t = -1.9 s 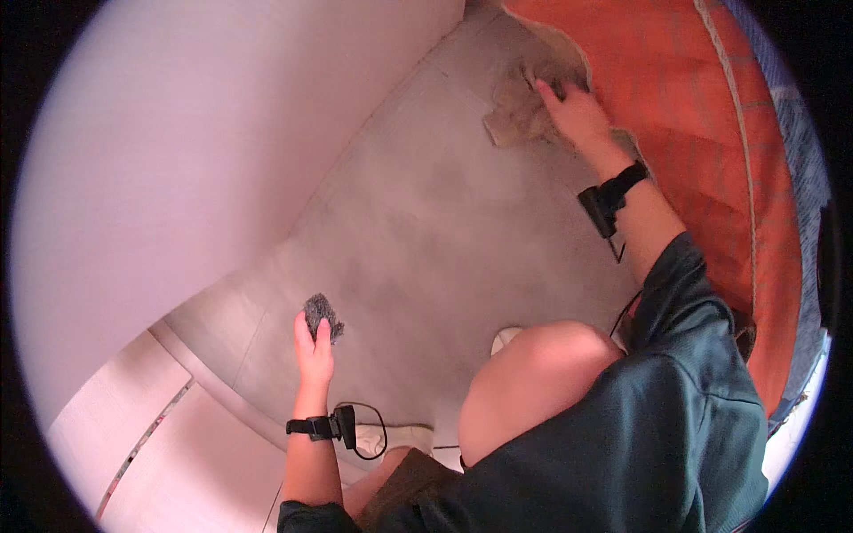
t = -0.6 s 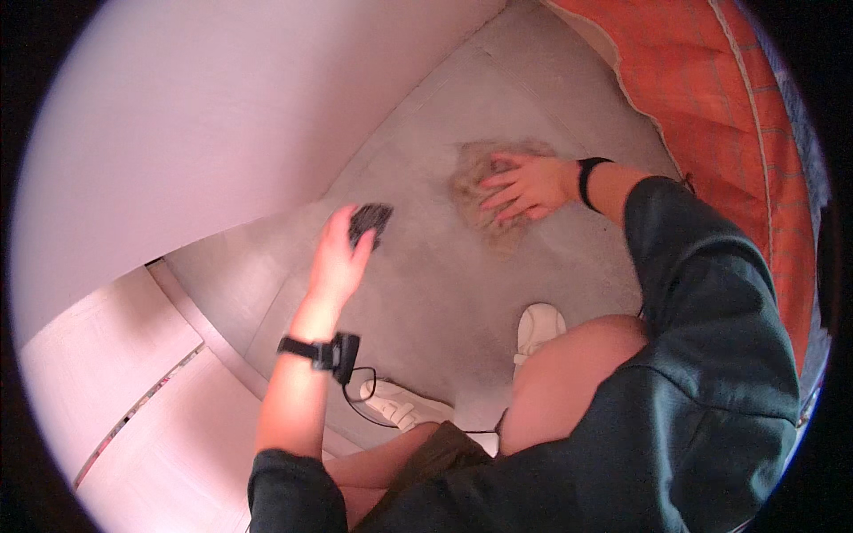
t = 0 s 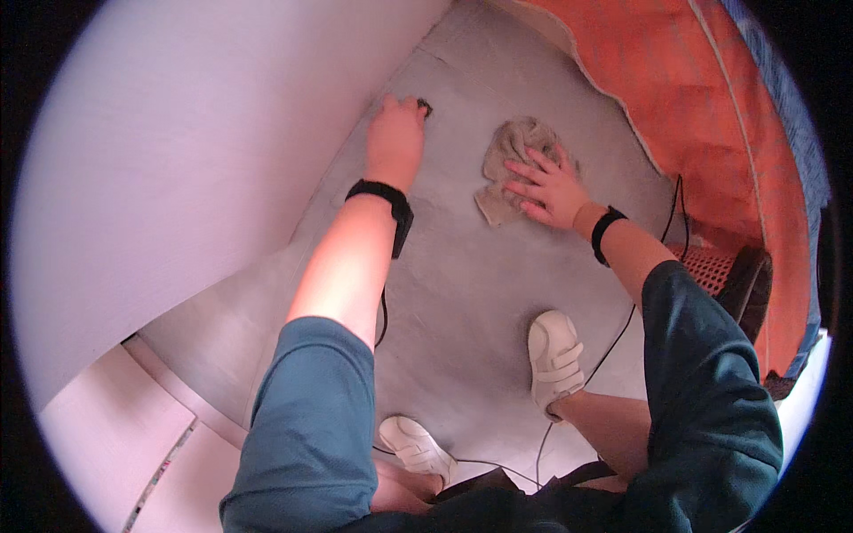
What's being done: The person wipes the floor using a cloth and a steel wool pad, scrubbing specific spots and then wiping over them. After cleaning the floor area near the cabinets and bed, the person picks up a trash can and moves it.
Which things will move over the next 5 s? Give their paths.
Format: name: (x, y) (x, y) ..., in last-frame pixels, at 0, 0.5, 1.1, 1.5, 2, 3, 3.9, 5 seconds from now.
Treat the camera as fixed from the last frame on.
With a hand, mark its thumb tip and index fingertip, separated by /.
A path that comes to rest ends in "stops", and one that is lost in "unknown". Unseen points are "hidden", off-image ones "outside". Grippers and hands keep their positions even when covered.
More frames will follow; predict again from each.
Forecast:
beige cleaning cloth: (520, 165) (518, 161) (517, 157) (525, 142) (526, 104) (335, 292) (503, 253) (507, 251)
steel wool pad: (422, 108) (451, 121) (436, 112) (427, 106) (412, 209) (284, 532) (325, 185) (333, 195)
left hand: (417, 105)/(410, 104) (449, 133)/(444, 128) (425, 48)/(421, 45) (422, 133)/(414, 129) (411, 217)/(412, 201) outside (324, 187)/(310, 184) (339, 215)/(336, 212)
right hand: (526, 201)/(508, 181) (515, 199)/(500, 174) (510, 198)/(497, 175) (531, 166)/(532, 140) (477, 85)/(491, 67) (341, 347)/(322, 337) (508, 291)/(489, 278) (509, 295)/(490, 281)

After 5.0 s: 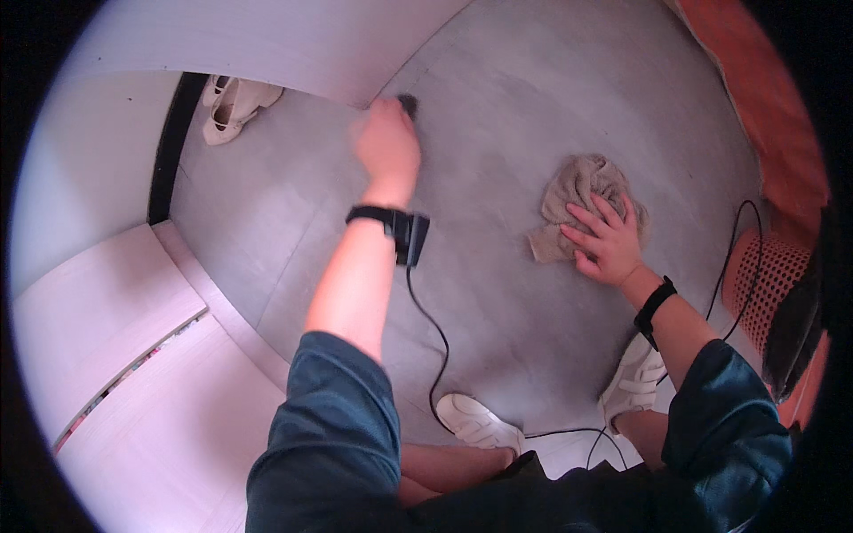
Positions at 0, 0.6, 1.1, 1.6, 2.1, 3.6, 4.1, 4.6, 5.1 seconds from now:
beige cleaning cloth: (589, 203) (611, 145) (428, 124) (294, 200) (307, 331) (371, 170) (360, 294) (415, 317) (402, 322)
steel wool pad: (405, 107) (431, 236) (388, 410) outside outside hidden (357, 529) (338, 522) (388, 409)
left hand: (409, 129)/(406, 126) (424, 247)/(422, 242) (384, 419)/(378, 410) outside outside unknown
right hand: (583, 256)/(567, 233) (588, 161)/(596, 135) (396, 152)/(394, 122) (286, 227)/(276, 208) (321, 361)/(314, 352) (356, 197)/(357, 164) (389, 319)/(375, 320) (461, 332)/(445, 342) (403, 336)/(383, 306)

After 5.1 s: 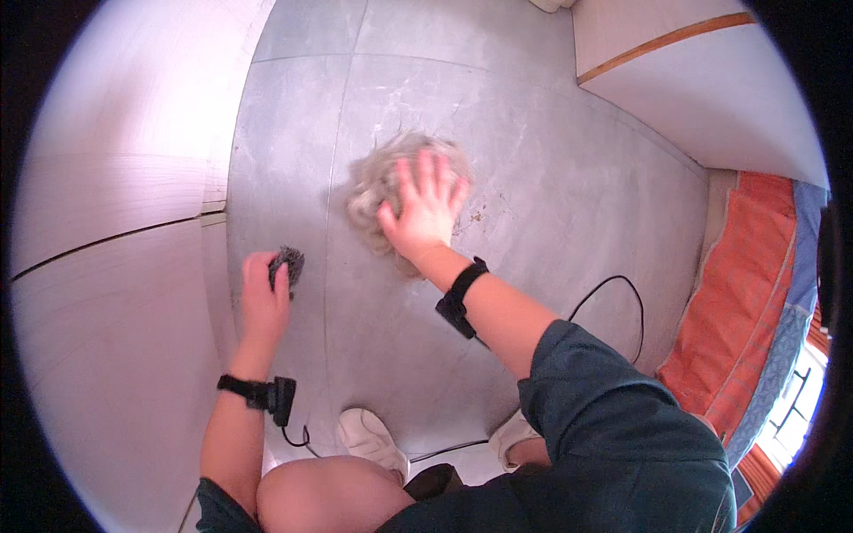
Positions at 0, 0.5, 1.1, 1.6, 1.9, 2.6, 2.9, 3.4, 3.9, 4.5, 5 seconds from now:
beige cleaning cloth: (403, 193) (456, 115) (539, 169) (474, 199) (463, 169) (381, 211) (326, 312) (433, 321) (478, 305) stops
steel wool pad: (287, 268) (322, 273) (314, 271) (293, 266) (302, 285) (330, 363) (329, 359) (340, 320) hidden hidden hidden
left hand: (288, 275)/(280, 263) (317, 278)/(309, 265) (308, 271)/(303, 261) (287, 261)/(283, 253) (296, 282)/(295, 275) (321, 359)/(322, 353) (321, 356)/(320, 348) (330, 328)/(343, 311) (378, 132)/(384, 120) (361, 152)/(357, 148) (350, 182)/(348, 177)
right hand: (387, 206)/(405, 165) (463, 117)/(454, 83) (562, 160)/(557, 130) (461, 216)/(488, 190) (434, 174)/(471, 154) (356, 242)/(356, 216) (326, 364)/(310, 347) (438, 362)/(425, 346) (464, 343)/(464, 317) stops

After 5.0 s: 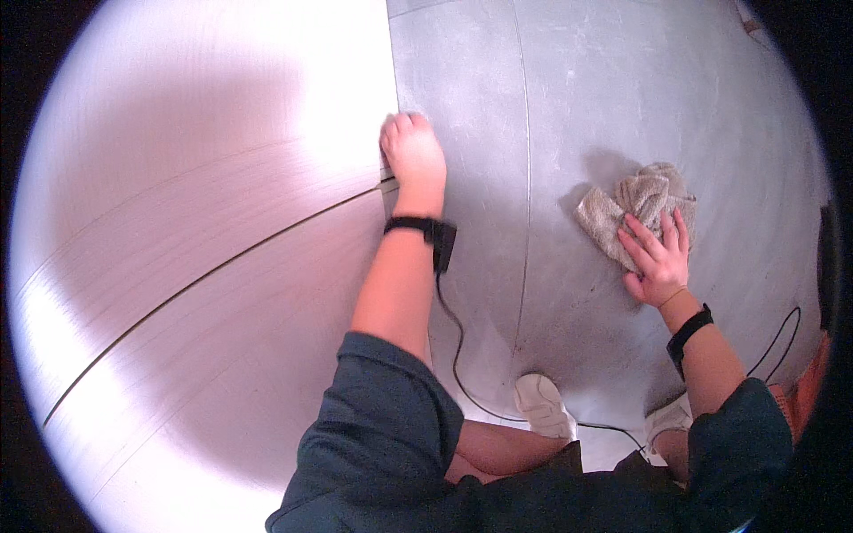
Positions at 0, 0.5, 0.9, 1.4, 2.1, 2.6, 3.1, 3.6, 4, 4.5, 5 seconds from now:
beige cleaning cloth: (640, 213) (638, 211) (632, 205) (631, 203) (633, 204) (531, 39) (462, 192) (436, 84) (425, 151) (479, 247) (520, 111)
steel wool pad: hidden hidden hidden hidden hidden (431, 268) (440, 268) (445, 278) (448, 274) stops
left hand: (412, 124)/(408, 121) (405, 45)/(401, 46) (416, 173)/(412, 170) (406, 160)/(405, 158) (423, 205)/(421, 205) (439, 284)/(438, 277) (453, 283)/(451, 274) stops
right hand: (632, 272)/(621, 233) (635, 272)/(623, 232) (630, 271)/(618, 232) (629, 260)/(615, 224) (633, 256)/(620, 221) (497, 73)/(483, 38) (480, 252)/(455, 238) (413, 86)/(410, 47) (432, 191)/(402, 168) (518, 249)/(475, 238) (523, 128)/(520, 88)

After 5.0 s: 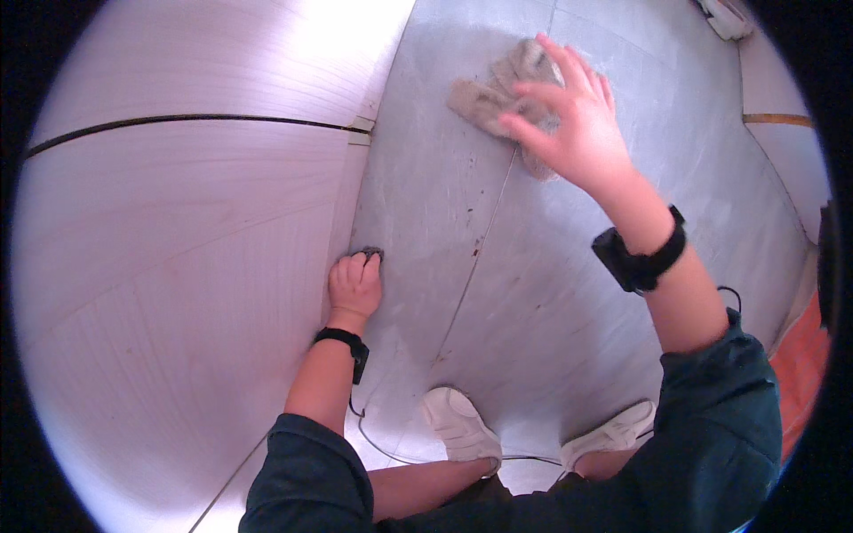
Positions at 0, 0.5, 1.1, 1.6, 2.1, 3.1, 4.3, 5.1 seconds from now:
beige cleaning cloth: (514, 96) (460, 66) (431, 78) (432, 100) (587, 72) (445, 74) (676, 191) (457, 131)
steel wool pad: (369, 255) (373, 258) (382, 259) (376, 255) (374, 251) (382, 250) (455, 262) (238, 515)
left hand: (373, 269)/(377, 255) (378, 271)/(381, 260) (384, 272)/(388, 262) (377, 271)/(381, 258) (379, 265)/(381, 256) (382, 263)/(385, 254) (455, 256)/(452, 249) (240, 519)/(225, 517)
right hand: (512, 112)/(522, 76) (430, 31)/(430, 17) (402, 47)/(400, 36) (406, 157)/(380, 112) (639, 84)/(628, 20) (428, 132)/(420, 122) (641, 170)/(656, 151) (425, 184)/(404, 159)

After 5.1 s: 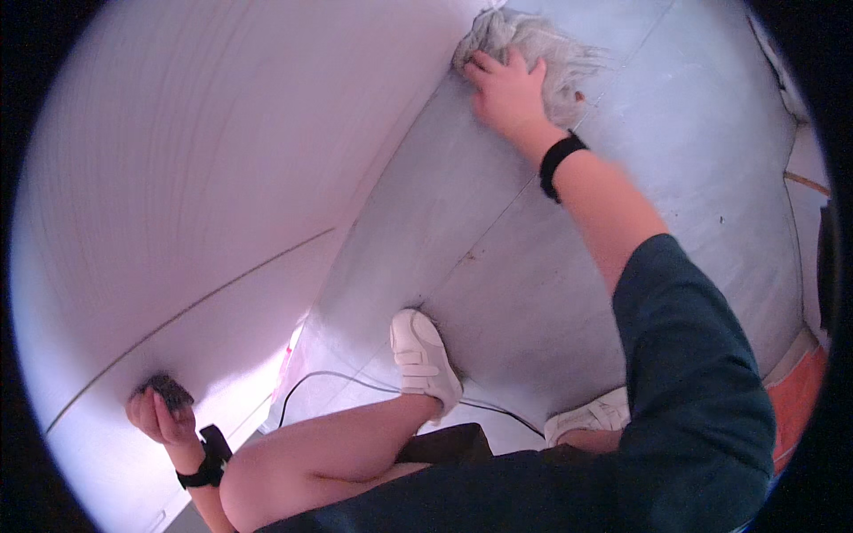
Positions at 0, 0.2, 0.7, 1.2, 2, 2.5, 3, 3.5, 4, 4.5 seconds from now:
beige cleaning cloth: (526, 64) (461, 145) (463, 249) (609, 219) (608, 213) (612, 221) stops
steel wool pad: (168, 392) (173, 380) (168, 360) (512, 43) (478, 56) (447, 103) (462, 71) (478, 42) (390, 156) (429, 106)
left hand: (169, 398)/(153, 390) (173, 391)/(159, 384) (166, 375)/(152, 359) (501, 40)/(505, 31) (469, 72)/(472, 68) (436, 131)/(445, 107) (461, 89)/(466, 74) (473, 65)/(478, 56) (385, 178)/(398, 154) (428, 132)/(434, 122)
right hand: (481, 99)/(469, 71) (409, 209)/(396, 188) (477, 309)/(473, 299) (581, 247)/(578, 222) (573, 263)/(571, 230) (573, 273)/(573, 238) (574, 274)/(572, 237) (575, 273)/(573, 237) (572, 269)/(570, 234) (582, 267)/(579, 234)

